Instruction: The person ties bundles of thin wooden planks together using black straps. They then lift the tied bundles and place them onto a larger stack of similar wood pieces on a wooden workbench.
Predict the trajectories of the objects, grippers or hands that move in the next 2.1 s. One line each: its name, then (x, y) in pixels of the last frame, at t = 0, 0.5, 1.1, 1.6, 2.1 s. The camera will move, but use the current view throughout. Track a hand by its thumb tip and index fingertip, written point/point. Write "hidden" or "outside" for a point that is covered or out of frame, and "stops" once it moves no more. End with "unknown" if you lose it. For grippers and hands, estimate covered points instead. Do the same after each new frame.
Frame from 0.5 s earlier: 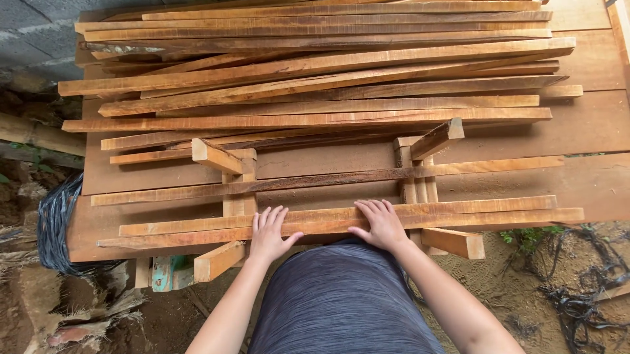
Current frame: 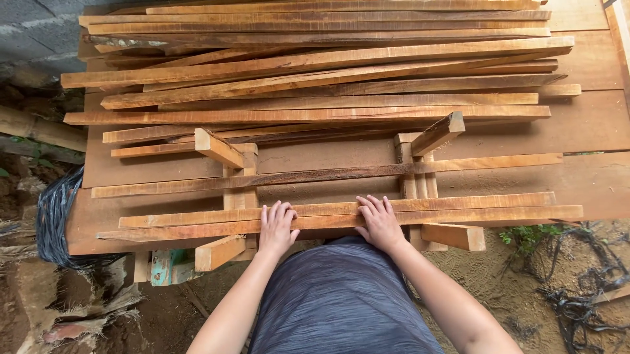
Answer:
long orange wooden plank with a pointed end: (340, 221) (341, 197) (336, 180) stops
thin light-orange wooden plank: (338, 208) (338, 208) (338, 208) (338, 214) (338, 223)
left hand: (297, 230)/(293, 215) (296, 209)/(293, 192) (296, 192)/(292, 176) (309, 220)/(304, 210) (313, 230)/(303, 213)
right hand: (357, 228)/(361, 209) (357, 204)/(358, 186) (351, 187)/(351, 173) (348, 214)/(356, 206) (344, 230)/(354, 215)

